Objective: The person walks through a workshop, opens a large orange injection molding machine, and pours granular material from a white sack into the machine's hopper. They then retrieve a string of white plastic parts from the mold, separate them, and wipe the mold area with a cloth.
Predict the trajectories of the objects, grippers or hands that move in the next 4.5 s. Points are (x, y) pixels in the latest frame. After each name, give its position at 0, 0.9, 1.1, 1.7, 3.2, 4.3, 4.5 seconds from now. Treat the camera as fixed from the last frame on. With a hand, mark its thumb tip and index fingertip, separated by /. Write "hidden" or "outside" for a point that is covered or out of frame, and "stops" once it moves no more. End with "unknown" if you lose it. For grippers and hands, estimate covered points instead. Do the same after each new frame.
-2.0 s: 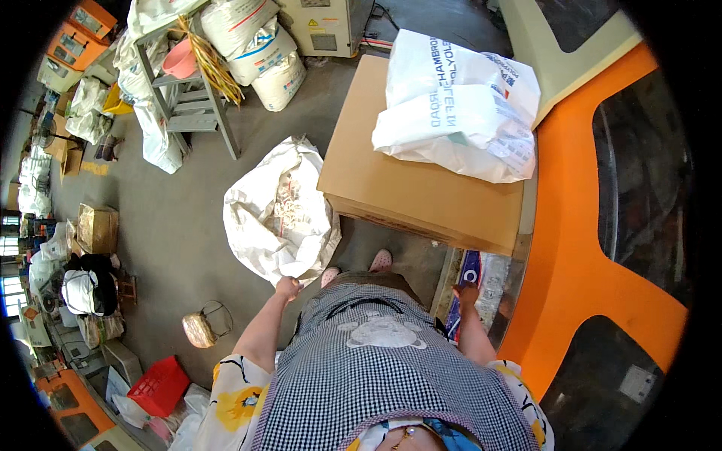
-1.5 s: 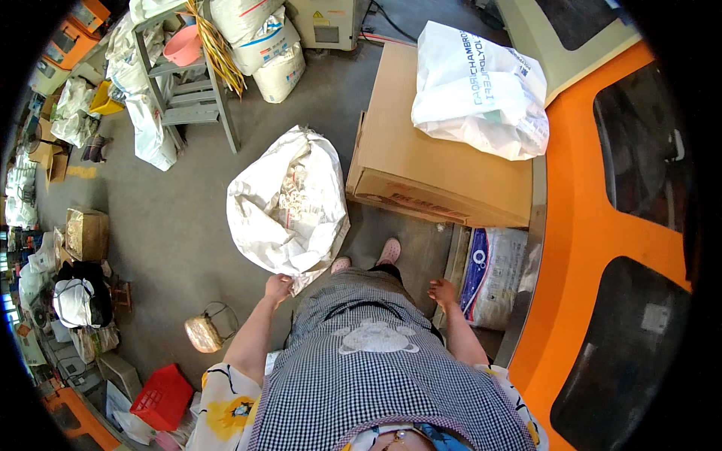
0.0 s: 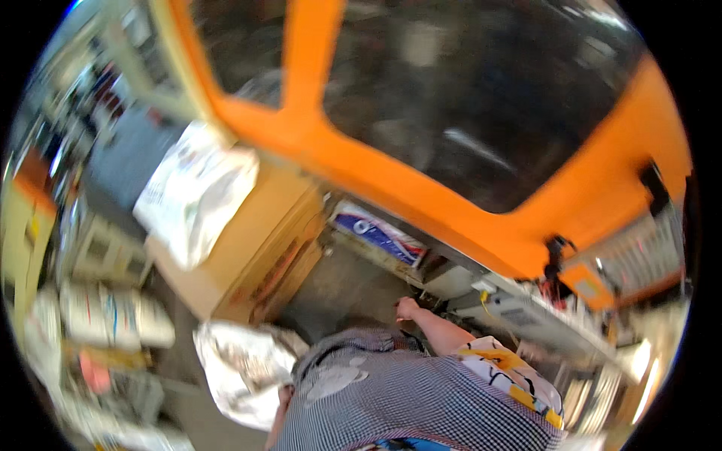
orange sliding machine door with window: (417, 101) (417, 101) (417, 101) (445, 93) (325, 32) outside outside
left hand: (294, 382)/(293, 380) (334, 307)/(331, 303) (455, 298)/(464, 276) (570, 249)/(558, 253) (394, 121)/(385, 142) (357, 123)/(349, 131) (338, 133)/(330, 140)
right hand: (393, 317)/(392, 309) (467, 299)/(467, 298) (469, 299)/(471, 295) (466, 338)/(465, 335) (565, 252)/(584, 246) (503, 162)/(503, 152) (446, 81)/(448, 77)

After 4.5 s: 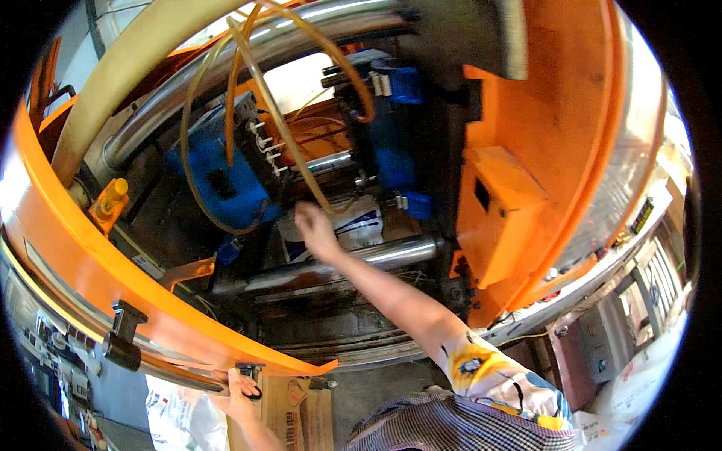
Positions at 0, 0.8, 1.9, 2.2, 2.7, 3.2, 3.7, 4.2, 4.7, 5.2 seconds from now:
orange sliding machine door with window: (107, 293) (118, 312) (188, 352) stops
string of white plastic parts: (267, 148) (282, 140) (358, 397) (361, 416) (363, 404) (355, 390) (355, 395) (344, 397) (357, 381) (365, 380)
left hand: (229, 371)/(229, 376) (239, 370)/(240, 381) (336, 404)/(342, 370) (335, 422)/(340, 391) (333, 410)/(343, 386) (345, 402)/(337, 380) (342, 404)/(331, 382) (353, 395)/(326, 390) (372, 381)/(334, 376) (377, 381)/(331, 376)
right hand: (298, 218)/(300, 208) (303, 133)/(301, 134) (372, 357)/(365, 356) (366, 373)/(358, 373) (367, 368)/(359, 367) (371, 361)/(363, 358) (371, 360)/(363, 359) (363, 351)/(354, 351) (363, 347)/(354, 347) (362, 344)/(353, 345)

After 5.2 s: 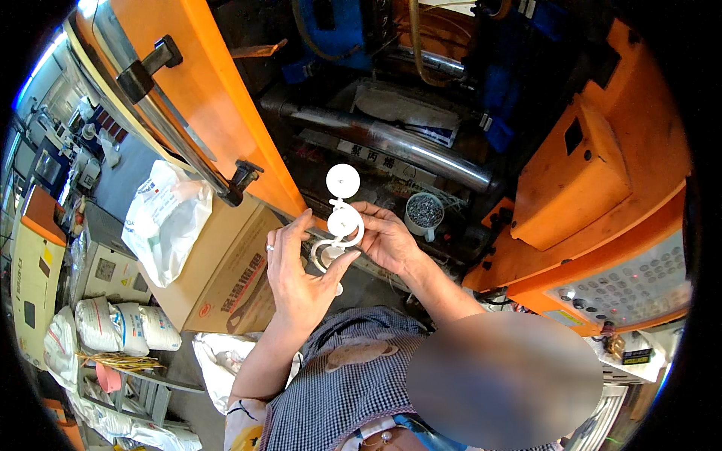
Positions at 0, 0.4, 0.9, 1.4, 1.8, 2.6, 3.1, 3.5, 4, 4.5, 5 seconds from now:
string of white plastic parts: (338, 235) (343, 232) (353, 227) (357, 238) (353, 252) (348, 241) (347, 229) (342, 231) (356, 231) (310, 269) (190, 261)
left hand: (349, 253)/(308, 215) (350, 265)/(308, 216) (334, 271)/(291, 220) (324, 226)/(313, 201) (340, 210)/(327, 194) (303, 201)/(317, 206) (327, 241)/(321, 226) (327, 247)/(327, 240) (335, 251)/(335, 241) (309, 283)/(312, 280) (187, 283)/(184, 270)
right hand: (359, 212)/(349, 208) (362, 208)/(347, 203) (366, 209)/(349, 200) (365, 212)/(346, 205) (357, 218)/(342, 216) (361, 212)/(349, 212) (367, 204)/(356, 202) (364, 210)/(352, 214) (362, 214)/(347, 221) (349, 246)/(340, 252) (342, 279)/(342, 279)

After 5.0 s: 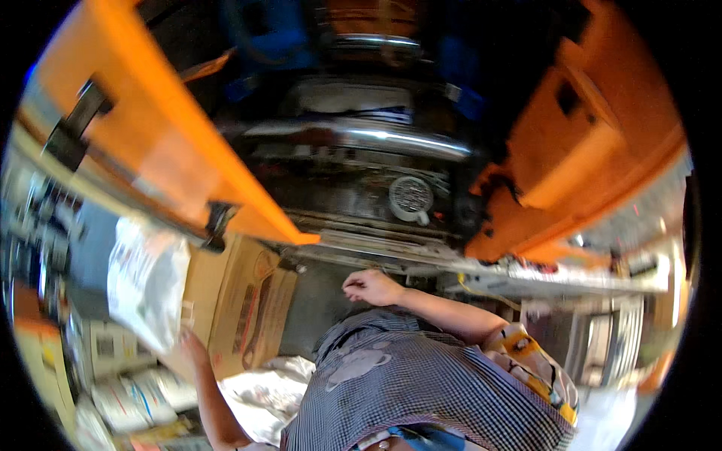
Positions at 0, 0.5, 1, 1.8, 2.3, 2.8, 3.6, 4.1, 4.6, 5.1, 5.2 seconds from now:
string of white plastic parts: (186, 316) (209, 318) (207, 320) (202, 322) (202, 322) hidden hidden hidden hidden hidden hidden
small white cloth: hidden hidden hidden (439, 302) (363, 264) (343, 25) outside outside outside outside outside
left hand: (190, 338)/(182, 326) (205, 281)/(201, 271) (237, 305)/(231, 301) (410, 323)/(409, 291) (347, 263)/(346, 247) (184, 193)/(115, 204) (155, 224)/(126, 225) (154, 236)/(130, 232) (141, 245)/(134, 233) (152, 226)/(132, 213) (156, 223)/(134, 212)
right hand: (348, 290)/(347, 289) (355, 320)/(360, 310) (465, 261)/(486, 239) (452, 307)/(450, 302) (374, 262)/(381, 253) (344, 27)/(351, 26) outside outside outside outside outside

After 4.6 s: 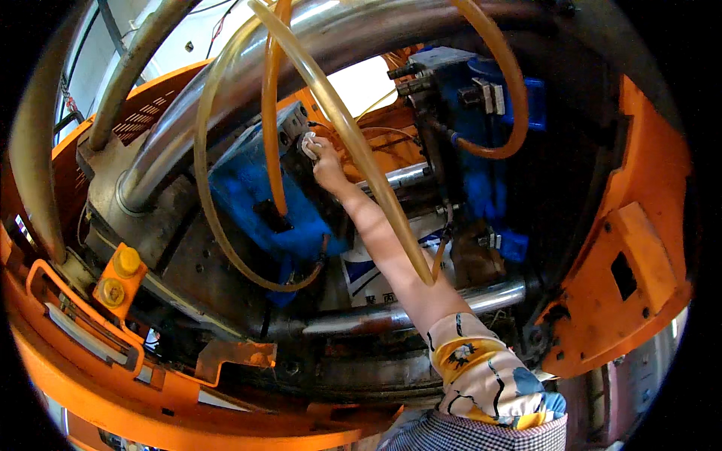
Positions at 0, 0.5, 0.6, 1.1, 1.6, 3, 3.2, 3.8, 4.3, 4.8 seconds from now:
small white cloth: (310, 145) (315, 147) (313, 154) (303, 149) (311, 144) (325, 157) (319, 154) (322, 153) (321, 156) (341, 175)
left hand: outside/(226, 446) outside/(225, 444) outside/(226, 443) outside/(223, 449) outside/(222, 444) outside/(223, 446) outside/(223, 447) (269, 444)/(241, 441) (270, 447)/(236, 446) (262, 449)/(227, 448)
right hand: (320, 156)/(308, 144) (324, 161)/(312, 147) (323, 166)/(311, 153) (314, 163)/(302, 148) (318, 155)/(306, 141) (332, 167)/(334, 164) (324, 168)/(324, 162) (325, 165)/(326, 163) (319, 168)/(322, 167) (343, 172)/(344, 169)

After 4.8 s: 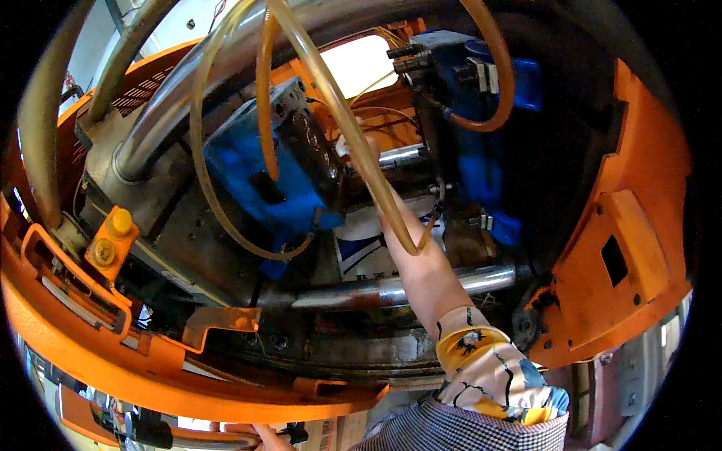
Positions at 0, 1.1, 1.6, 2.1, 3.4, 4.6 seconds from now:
left hand: (249, 420)/(214, 418) (255, 416)/(230, 414) (228, 437)/(221, 423) (231, 434)/(223, 419) (244, 423)/(231, 414) (244, 423)/(227, 418)
right hand: (345, 144)/(347, 141) (334, 148)/(337, 148) (341, 149)/(343, 150) (344, 161)/(347, 159) (346, 168)/(346, 167) (335, 154)/(334, 145)

